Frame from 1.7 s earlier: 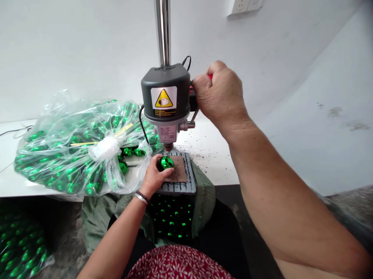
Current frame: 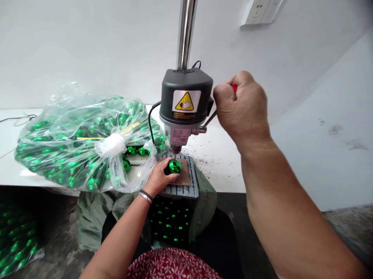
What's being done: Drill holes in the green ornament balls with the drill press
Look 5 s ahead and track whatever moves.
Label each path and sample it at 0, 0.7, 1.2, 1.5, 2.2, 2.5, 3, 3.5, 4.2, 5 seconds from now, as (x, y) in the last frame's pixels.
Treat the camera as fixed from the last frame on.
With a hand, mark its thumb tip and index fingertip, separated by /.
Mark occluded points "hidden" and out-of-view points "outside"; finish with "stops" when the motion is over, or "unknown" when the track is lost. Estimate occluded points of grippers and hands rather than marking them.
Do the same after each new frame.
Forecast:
drill press feed lever with red knob: (233, 90) (236, 137) (229, 151) (225, 157) (236, 120) (236, 110) (237, 109) (236, 110) stops
shiny green ornament ball: (174, 167) (174, 168) (175, 167) (175, 167) (174, 168) (168, 184) hidden hidden hidden hidden
shiny green ornament ball: hidden hidden hidden hidden hidden hidden (127, 164) (158, 167) (166, 163) (174, 166)
left hand: (177, 175)/(176, 161) (177, 175)/(176, 162) (177, 176)/(176, 163) (177, 175)/(176, 164) (177, 176)/(175, 164) (168, 191)/(169, 171) (127, 169)/(128, 161) (158, 164)/(157, 161) (171, 168)/(165, 157) (176, 172)/(174, 159)
right hand: (219, 86)/(225, 95) (220, 127)/(224, 133) (218, 141)/(218, 146) (214, 149)/(215, 150) (220, 116)/(222, 122) (219, 105)/(225, 110) (219, 105)/(226, 110) (218, 104)/(225, 109) (218, 101)/(221, 109) (219, 102)/(221, 108)

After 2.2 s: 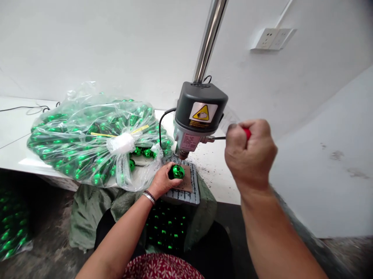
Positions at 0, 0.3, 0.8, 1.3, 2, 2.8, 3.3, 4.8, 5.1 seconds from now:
drill press feed lever with red knob: (246, 134) (247, 125) (248, 125) (247, 125) (245, 125) (245, 125) (243, 148) (248, 132) (249, 126)
shiny green ornament ball: (178, 173) (171, 187) hidden hidden hidden hidden hidden hidden hidden
shiny green ornament ball: hidden hidden (132, 163) (164, 169) (171, 167) (178, 171) (178, 171) (177, 172) (171, 192)
left hand: (180, 181)/(179, 169) (171, 194)/(173, 175) (132, 168)/(133, 160) (165, 167)/(163, 164) (175, 173)/(170, 161) (180, 177)/(179, 164) (180, 178)/(178, 166) (180, 179)/(178, 169) (169, 189)/(172, 173)
right hand: (232, 129)/(233, 134) (231, 119)/(236, 124) (231, 119)/(238, 124) (230, 117)/(237, 123) (231, 115)/(233, 122) (232, 116)/(233, 121) (231, 137)/(233, 143) (233, 125)/(234, 133) (232, 117)/(237, 124)

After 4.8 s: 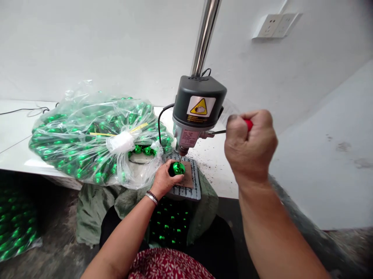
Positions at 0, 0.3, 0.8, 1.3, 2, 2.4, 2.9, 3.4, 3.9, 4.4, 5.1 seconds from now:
drill press feed lever with red knob: (248, 126) (249, 119) (248, 120) (249, 120) (245, 118) (246, 120) (248, 129) (246, 143) (237, 159) (249, 123) (250, 116)
shiny green ornament ball: (178, 169) (172, 189) hidden hidden hidden hidden hidden hidden hidden hidden hidden
shiny green ornament ball: hidden hidden hidden (161, 164) (173, 165) (177, 167) (178, 168) (179, 169) (179, 168) (178, 169) hidden
left hand: (181, 176)/(178, 166) (170, 186)/(172, 170) (149, 157)/(149, 146) (162, 169)/(160, 154) (177, 165)/(174, 160) (180, 172)/(175, 161) (181, 174)/(177, 162) (181, 175)/(178, 164) (182, 175)/(178, 164) (181, 176)/(178, 165) (139, 158)/(136, 150)
right hand: (232, 119)/(234, 127) (231, 110)/(236, 118) (231, 110)/(235, 117) (233, 110)/(235, 117) (233, 108)/(232, 115) (234, 108)/(232, 116) (232, 119)/(234, 126) (232, 133)/(234, 140) (224, 149)/(226, 152) (229, 118)/(235, 129) (232, 107)/(237, 114)

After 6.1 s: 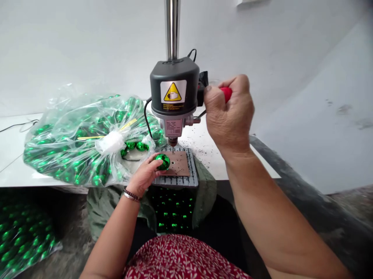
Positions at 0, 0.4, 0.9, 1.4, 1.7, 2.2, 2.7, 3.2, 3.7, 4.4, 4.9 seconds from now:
drill press feed lever with red knob: (225, 94) (225, 93) (224, 94) (227, 116) (225, 124) (221, 139) (223, 127) (227, 93) (226, 93) (224, 87) (218, 74)
shiny green ornament ball: (163, 162) (168, 158) (174, 160) (174, 159) (173, 160) (173, 160) (173, 160) (168, 189) hidden hidden hidden
left hand: (164, 160)/(162, 154) (172, 162)/(167, 152) (178, 166)/(175, 153) (179, 167)/(175, 153) (179, 167)/(175, 154) (178, 167)/(175, 155) (178, 167)/(175, 156) (160, 178)/(161, 163) (145, 152)/(143, 142) (168, 169)/(160, 157) (171, 166)/(168, 155)
right hand: (208, 86)/(211, 94) (210, 84)/(210, 93) (207, 84)/(213, 92) (210, 109)/(216, 115) (211, 118)/(214, 124) (208, 131)/(210, 135) (207, 119)/(212, 123) (207, 88)/(216, 95) (206, 87)/(215, 95) (207, 79)/(214, 90) (207, 67)/(213, 81)

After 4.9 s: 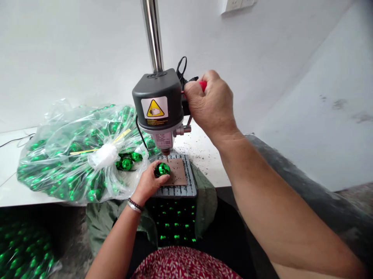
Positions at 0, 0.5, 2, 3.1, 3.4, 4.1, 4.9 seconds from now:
drill press feed lever with red knob: (202, 86) (203, 87) (212, 140) (214, 129) (213, 102) (212, 99) (210, 99)
shiny green ornament ball: (163, 170) (169, 168) (171, 169) (170, 168) (168, 174) hidden hidden
shiny green ornament ball: (126, 164) (126, 164) (126, 164) (126, 164) (126, 164) (127, 164) (149, 173)
left hand: (167, 176)/(164, 164) (173, 176)/(170, 159) (176, 176)/(171, 161) (176, 176)/(171, 162) (174, 180)/(171, 171) (129, 169)/(129, 161) (143, 176)/(148, 164)
right hand: (190, 80)/(198, 92) (189, 84)/(199, 92) (196, 131)/(203, 135) (195, 125)/(203, 130) (196, 98)/(202, 104) (193, 96)/(200, 101) (191, 95)/(200, 103)

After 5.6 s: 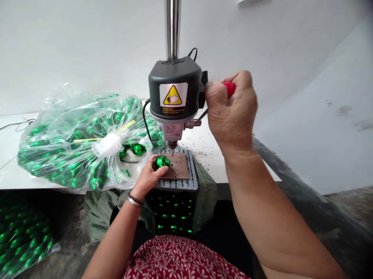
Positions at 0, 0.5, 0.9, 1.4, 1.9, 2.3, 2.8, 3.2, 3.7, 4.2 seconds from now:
drill press feed lever with red knob: (229, 89) (222, 76) (221, 77) (227, 87) (227, 123) (225, 134) (221, 145) (218, 153) (229, 104) (230, 104)
shiny green ornament ball: (162, 164) (167, 161) (169, 159) (173, 161) (172, 160) (173, 162) (173, 162) (173, 160) (170, 179) hidden
left hand: (167, 167)/(161, 156) (172, 164)/(170, 156) (173, 162)/(169, 153) (178, 168)/(176, 157) (178, 167)/(177, 159) (178, 167)/(176, 157) (178, 168)/(176, 161) (178, 168)/(176, 162) (174, 188)/(173, 169) (143, 155)/(140, 146)
right hand: (208, 83)/(221, 91) (206, 73)/(220, 83) (204, 72)/(213, 81) (206, 81)/(219, 92) (214, 118)/(218, 125) (212, 126)/(215, 132) (210, 136)/(212, 139) (206, 145)/(209, 148) (211, 96)/(218, 104) (211, 98)/(218, 105)

